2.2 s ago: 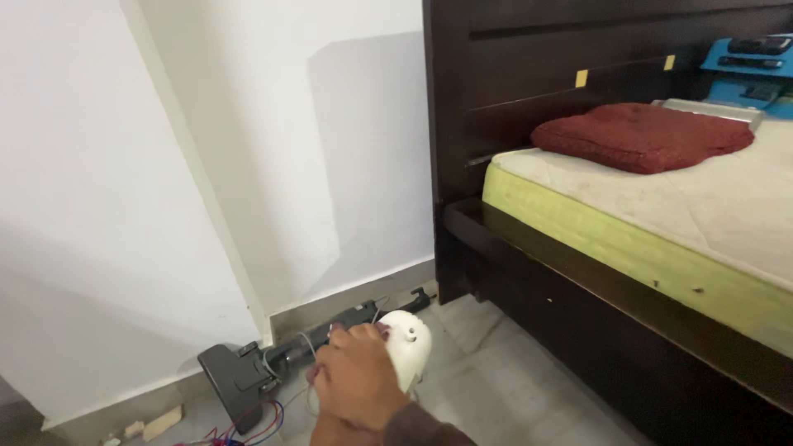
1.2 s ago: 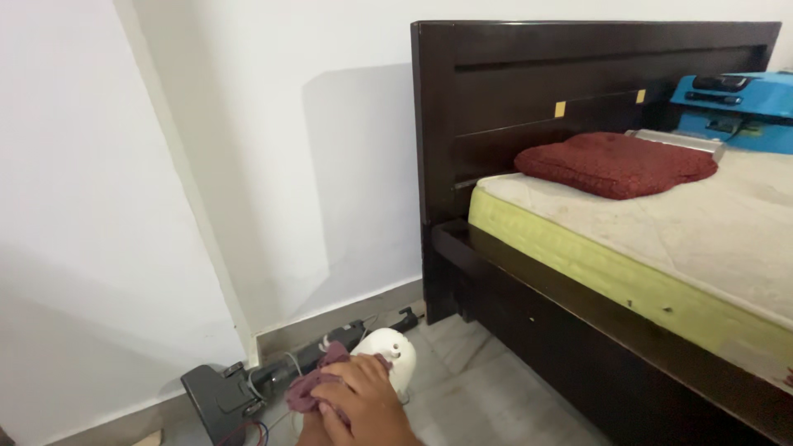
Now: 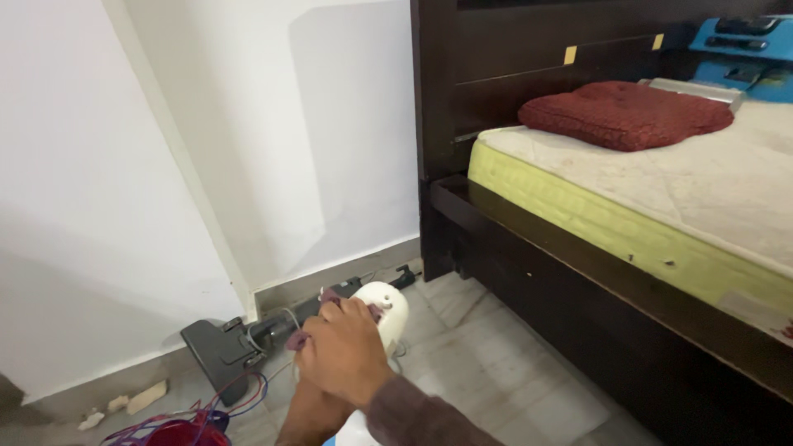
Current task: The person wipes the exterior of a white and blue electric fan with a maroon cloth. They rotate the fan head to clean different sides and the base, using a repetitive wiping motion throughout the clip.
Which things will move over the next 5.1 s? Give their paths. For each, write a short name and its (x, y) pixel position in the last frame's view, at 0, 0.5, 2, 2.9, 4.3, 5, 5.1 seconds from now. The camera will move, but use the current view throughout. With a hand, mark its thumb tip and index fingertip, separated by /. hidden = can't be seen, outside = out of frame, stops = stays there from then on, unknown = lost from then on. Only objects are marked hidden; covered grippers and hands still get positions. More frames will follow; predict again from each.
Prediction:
white and blue electric fan: (379, 330) (373, 331) (376, 341) (378, 353) (377, 339) (358, 349) (354, 348)
maroon cloth: (327, 308) (330, 337) (320, 311) (331, 303) (343, 303) (361, 330) (372, 327)
left hand: (368, 380)/(356, 336) (368, 385)/(330, 331) (373, 387)/(322, 335) (373, 391)/(338, 338) (374, 383)/(318, 336) stops
right hand: (308, 346)/(305, 340) (340, 371)/(334, 352) (302, 343)/(306, 337) (311, 347)/(316, 338) (304, 351)/(317, 339) (374, 367)/(367, 348) (383, 354)/(377, 335)

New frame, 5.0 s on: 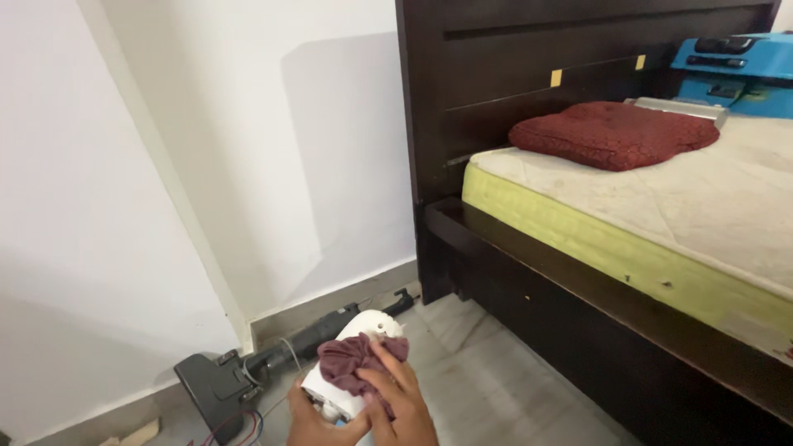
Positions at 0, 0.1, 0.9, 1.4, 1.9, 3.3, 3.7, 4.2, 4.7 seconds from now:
white and blue electric fan: (356, 378) (352, 378) (349, 382) (350, 379) (352, 379) (366, 379) (352, 392) (362, 392) (354, 394)
maroon cloth: (357, 359) (368, 355) (363, 360) (368, 343) (372, 339) (371, 320) (364, 330) (374, 331) (385, 346)
left hand: (368, 405)/(317, 368) (370, 408)/(315, 368) (373, 412)/(311, 373) (373, 412)/(312, 375) (374, 410)/(314, 375) (364, 427)/(320, 368) (323, 442)/(319, 369) (371, 439)/(347, 356) (340, 438)/(360, 343)
right hand: (371, 398)/(364, 378) (380, 383)/(374, 363) (371, 375)/(388, 342) (366, 350)/(387, 316) (382, 350)/(383, 328) (380, 320)/(373, 314) (372, 329)/(370, 334) (387, 332)/(386, 335) (393, 356)/(391, 354)

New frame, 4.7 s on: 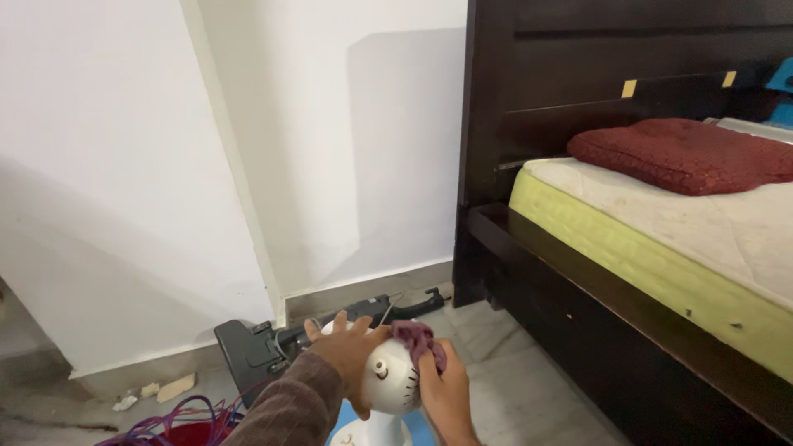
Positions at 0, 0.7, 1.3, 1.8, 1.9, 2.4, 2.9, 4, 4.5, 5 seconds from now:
white and blue electric fan: (383, 382) (389, 377) (387, 379) (381, 384) (382, 389) (376, 376) (372, 390) (376, 391) (364, 393) (368, 405)
maroon cloth: (418, 339) (412, 329) (403, 328) (404, 328) (404, 331) (400, 329) (412, 370) (396, 359) (377, 361) (370, 332)
left hand: (365, 421)/(393, 332) (374, 422)/(390, 339) (378, 419)/(383, 343) (362, 421)/(383, 339) (363, 426)/(385, 338) (388, 421)/(345, 338) (380, 350)/(333, 321) (372, 358)/(370, 323) (357, 360)/(356, 323) (363, 360)/(351, 336)
right hand: (425, 351)/(423, 348) (428, 334)/(413, 342) (411, 331)/(404, 326) (411, 335)/(411, 340) (411, 338)/(412, 345) (414, 333)/(415, 335) (420, 382)/(413, 368) (403, 365)/(395, 345) (391, 376)/(379, 347) (382, 335)/(382, 318)

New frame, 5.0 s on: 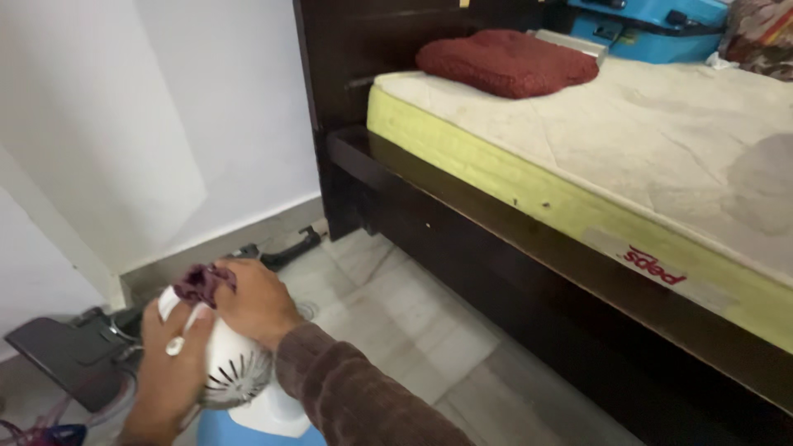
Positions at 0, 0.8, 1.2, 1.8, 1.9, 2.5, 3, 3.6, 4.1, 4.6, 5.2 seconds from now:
white and blue electric fan: (223, 359) (225, 359) (223, 367) (231, 356) (227, 350) (232, 348) (229, 352) (234, 349) (233, 357) (229, 344) (232, 343)
maroon cloth: (203, 284) (193, 279) (216, 321) (158, 304) (198, 273) (215, 267) (227, 316) (163, 284) (153, 301) (282, 282) (313, 363)
left hand: (205, 315)/(187, 294) (196, 318)/(189, 293) (201, 319)/(199, 290) (209, 314)/(174, 289) (208, 315)/(158, 295) (203, 309)/(151, 293) (205, 314)/(155, 293) (211, 311)/(162, 292) (207, 313)/(167, 294) (204, 309)/(153, 290) (205, 313)/(157, 297)
right hand: (218, 283)/(219, 265) (213, 284)/(210, 266) (234, 329)/(222, 302) (168, 293)/(166, 275) (214, 272)/(211, 272) (225, 272)/(225, 267) (239, 319)/(229, 299) (174, 269)/(173, 265) (163, 285)/(159, 281) (292, 302)/(278, 296) (316, 368)/(304, 363)

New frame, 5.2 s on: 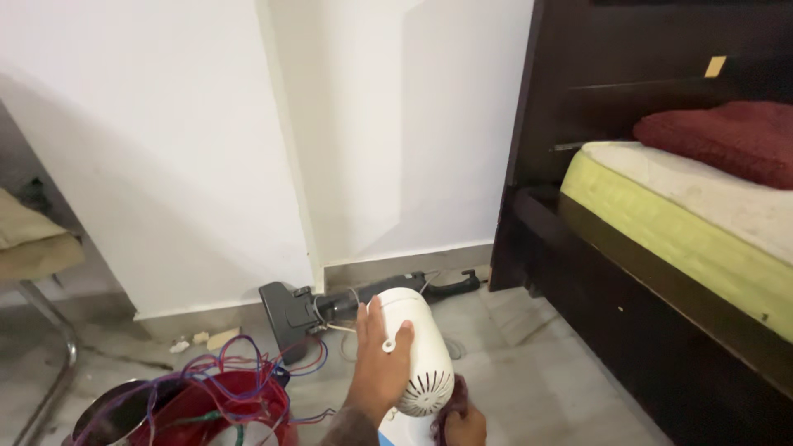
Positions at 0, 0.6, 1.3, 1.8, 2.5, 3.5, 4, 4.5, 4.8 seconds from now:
maroon cloth: (454, 404) (448, 315) (413, 292) (413, 292) (411, 307) (413, 320) (428, 348) (416, 334) (412, 330)
right hand: (456, 410)/(444, 399) (449, 327)/(441, 313) (418, 299)/(411, 286) (423, 288)/(418, 286) (428, 307)/(423, 297) (426, 315)/(419, 307) (443, 346)/(437, 339) (434, 334)/(429, 324) (425, 329)/(417, 322)

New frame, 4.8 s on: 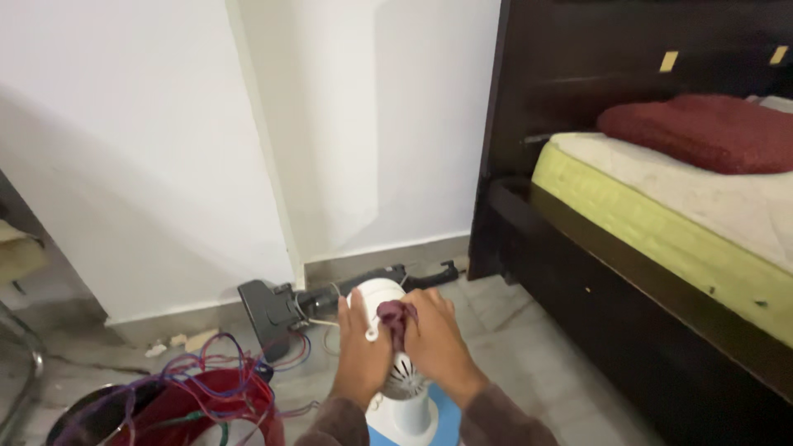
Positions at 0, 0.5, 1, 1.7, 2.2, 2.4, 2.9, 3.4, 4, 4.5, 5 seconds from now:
maroon cloth: (395, 317) (415, 338) (384, 292) (391, 292) (385, 305) (392, 328) (379, 298) (379, 286) (367, 289) (377, 285) (422, 288)
left hand: (387, 319)/(353, 290) (389, 320)/(356, 295) (390, 319)/(356, 293) (395, 325)/(353, 296) (423, 362)/(361, 296) (420, 368)/(358, 297) (425, 383)/(351, 296) stops
right hand: (408, 315)/(400, 309) (429, 337)/(426, 333) (398, 295)/(391, 291) (402, 293)/(396, 285) (396, 305)/(390, 290) (415, 335)/(402, 314) (396, 296)/(386, 286) (390, 288)/(383, 276) (382, 293)/(371, 284) (379, 290)/(383, 274) (427, 286)/(421, 284)

